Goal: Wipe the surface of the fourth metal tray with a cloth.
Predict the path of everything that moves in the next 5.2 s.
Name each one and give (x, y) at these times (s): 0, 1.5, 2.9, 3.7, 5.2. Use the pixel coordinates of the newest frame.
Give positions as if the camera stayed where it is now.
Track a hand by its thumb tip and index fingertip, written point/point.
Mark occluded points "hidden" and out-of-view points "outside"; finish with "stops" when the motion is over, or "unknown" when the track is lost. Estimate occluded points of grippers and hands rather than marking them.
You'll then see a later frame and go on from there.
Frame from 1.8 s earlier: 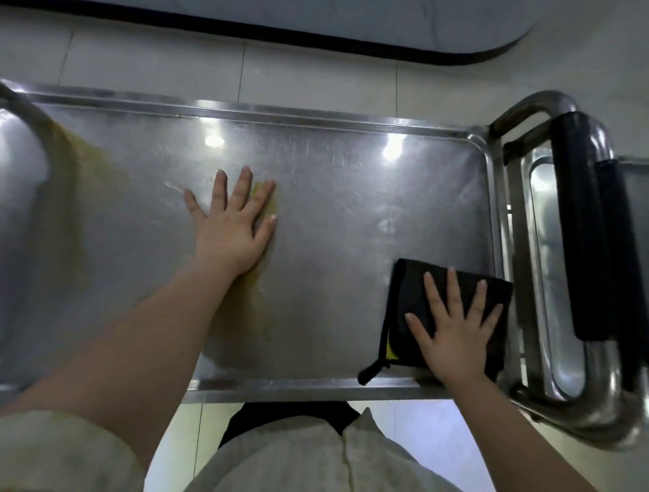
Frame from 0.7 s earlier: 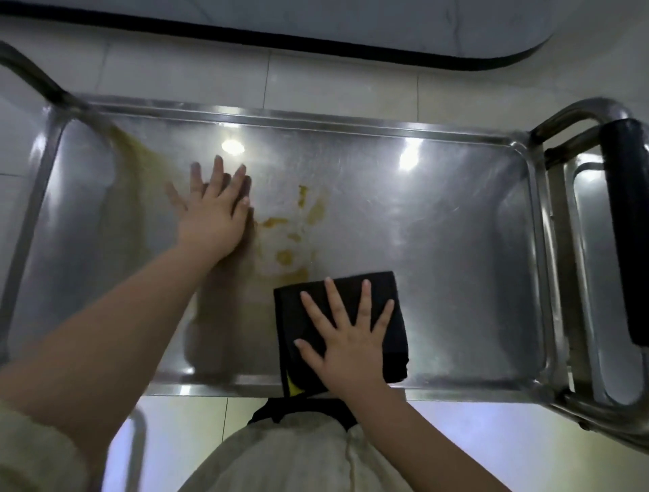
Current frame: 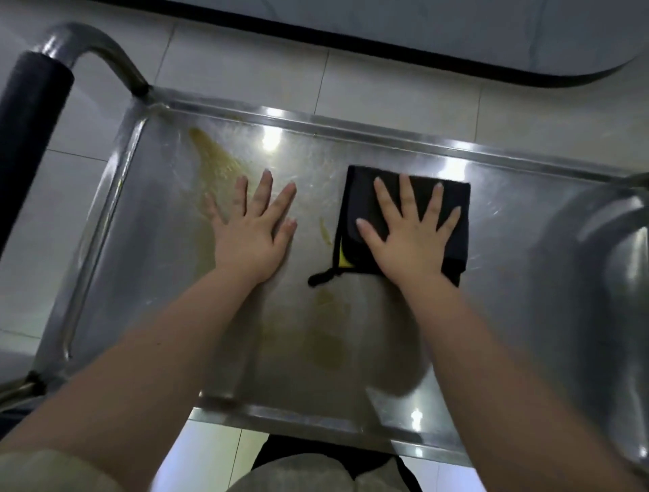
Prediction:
black folded cloth with yellow underside: (404, 223) (378, 189) (287, 328) (268, 304) (278, 177)
left hand: (291, 215)/(288, 181) (288, 213)/(291, 180) (211, 197)/(213, 161) (210, 192)/(215, 159) (324, 184)/(327, 148)
right hand: (360, 220)/(380, 181) (333, 184)/(353, 147) (242, 320)/(262, 277) (226, 293)/(249, 252) (327, 200)/(349, 173)

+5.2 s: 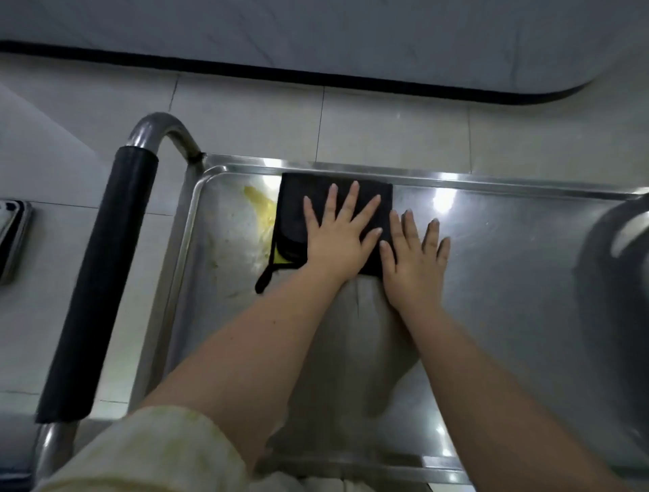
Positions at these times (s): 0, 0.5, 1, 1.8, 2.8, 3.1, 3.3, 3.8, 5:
black folded cloth with yellow underside: (332, 224) (314, 246) (297, 335) (252, 253) (256, 309) (257, 250) (256, 207) (250, 392) (239, 293)
left hand: (377, 228)/(375, 194) (363, 251)/(355, 214) (349, 337)/(337, 295) (301, 256)/(292, 219) (308, 320)/(300, 279) (307, 252)/(295, 214) (305, 211)/(292, 177) (306, 394)/(289, 347) (291, 307)/(281, 261)
right hand: (384, 243)/(396, 214) (386, 242)/(395, 213) (352, 240)/(350, 210) (345, 245)/(346, 212) (346, 239)/(349, 206) (346, 238)/(349, 207) (347, 236)/(350, 204) (352, 267)/(351, 234) (347, 351)/(358, 314)

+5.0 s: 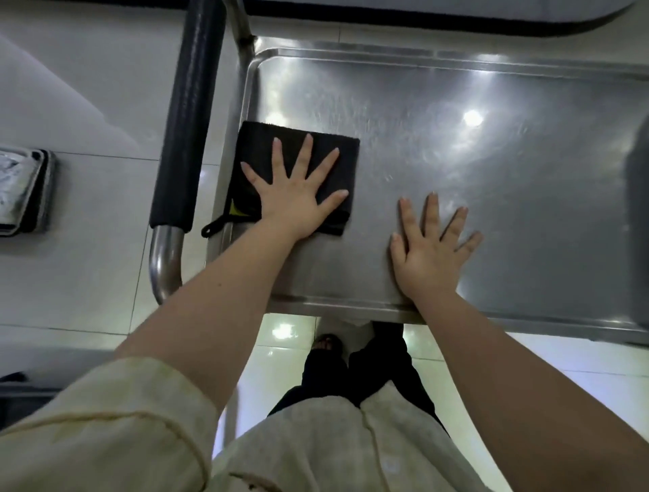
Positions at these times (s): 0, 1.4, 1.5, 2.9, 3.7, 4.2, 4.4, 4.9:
black folded cloth with yellow underside: (294, 179) (393, 269) (418, 272) outside (605, 306) (594, 302) (612, 312) (625, 407)
left hand: (346, 189)/(333, 148) (443, 273)/(414, 226) (472, 274)/(441, 227) (543, 263)/(528, 227) (533, 260)/(529, 228) (600, 276)/(594, 242) (605, 266)/(593, 255) (603, 403)/(559, 374)
right hand: (397, 234)/(408, 200) outside outside (618, 278)/(625, 238) (552, 301)/(561, 260) (640, 278)/(639, 265) outside outside

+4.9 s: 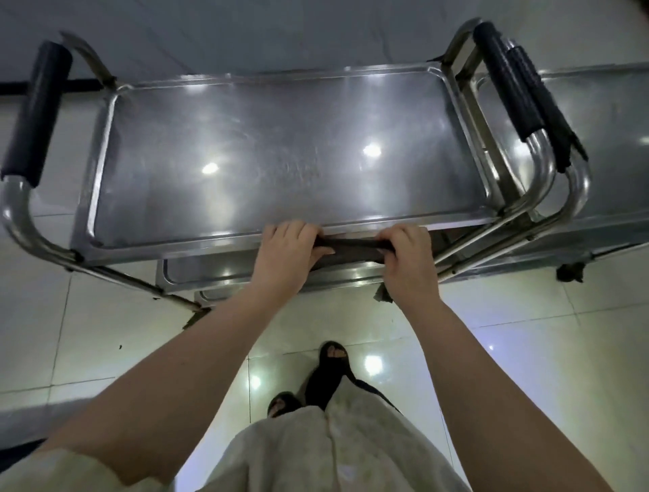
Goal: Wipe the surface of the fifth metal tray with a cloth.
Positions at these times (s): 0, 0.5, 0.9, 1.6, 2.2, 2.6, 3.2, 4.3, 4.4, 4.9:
black folded cloth with yellow underside: (351, 250) (304, 310) (330, 280) (333, 253) (329, 224) (329, 206) (343, 250) (359, 233) (370, 244) (365, 252)
left hand: (328, 246)/(312, 242) (268, 301)/(270, 295) (305, 267)/(307, 263) (297, 217)/(293, 201) (294, 216)/(292, 201) (295, 216)/(293, 201) (301, 216)/(301, 201) (323, 212)/(324, 197) stops
right hand: (389, 252)/(378, 241) (336, 308)/(327, 302) (350, 266)/(346, 260) (316, 252)/(318, 231) (313, 226)/(312, 209) (312, 208)/(314, 190) (329, 252)/(327, 233) (345, 234)/(346, 216) (360, 247)/(357, 228) (356, 255)/(351, 235)

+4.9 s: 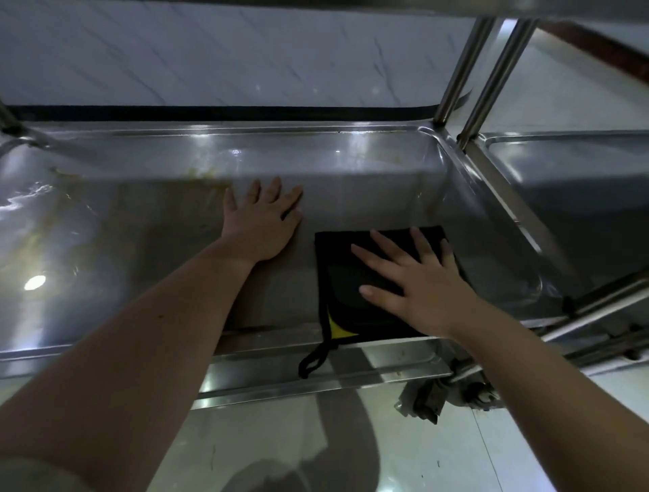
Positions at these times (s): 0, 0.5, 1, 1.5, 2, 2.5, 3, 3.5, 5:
black folded cloth with yellow underside: (390, 285) (460, 263) (419, 199) (435, 268) (415, 245) (371, 177) (379, 217) (380, 232) (300, 173)
left hand: (297, 207)/(299, 182) (335, 200)/(340, 178) (356, 206)/(354, 179) (351, 206)/(350, 180) (316, 197)/(316, 171) (305, 192)/(305, 165) (305, 199)/(305, 172) (304, 197)/(304, 170) (221, 202)/(224, 174)
right hand: (367, 292)/(355, 244) (436, 262)/(428, 224) (393, 195)/(392, 169) (413, 268)/(398, 231) (385, 244)/(378, 211) (342, 175)/(344, 153) (349, 214)/(347, 184) (349, 230)/(347, 198) (266, 167)/(278, 146)

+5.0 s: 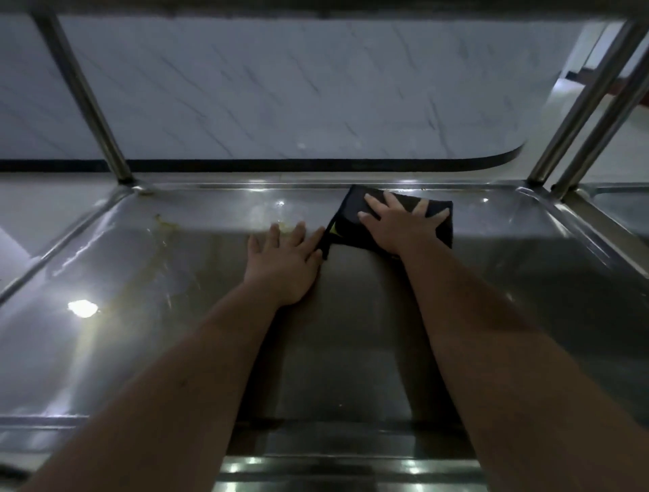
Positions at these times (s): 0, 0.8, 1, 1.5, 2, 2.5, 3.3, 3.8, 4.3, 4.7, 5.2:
black folded cloth with yellow underside: (391, 220) (389, 237) (385, 235) (393, 362) (355, 333) (297, 299) (280, 241) (248, 302) (255, 288) (236, 358) (264, 308)
left hand: (318, 248)/(320, 220) (316, 247)/(318, 222) (313, 246)/(317, 221) (321, 246)/(326, 214) (398, 315)/(381, 268) (344, 298)/(331, 250) (320, 241)/(310, 207) (297, 302)/(290, 255) (299, 293)/(289, 247) (293, 365)/(285, 297) (316, 316)/(302, 264)
right hand: (359, 214)/(367, 194) (356, 235)/(361, 210) (352, 234)/(358, 208) (375, 332)/(374, 285) (426, 298)/(419, 267) (359, 250)/(360, 224) (350, 262)/(351, 235) (338, 273)/(346, 241) (344, 269)/(350, 239) (339, 272)/(346, 242) (408, 306)/(406, 268)

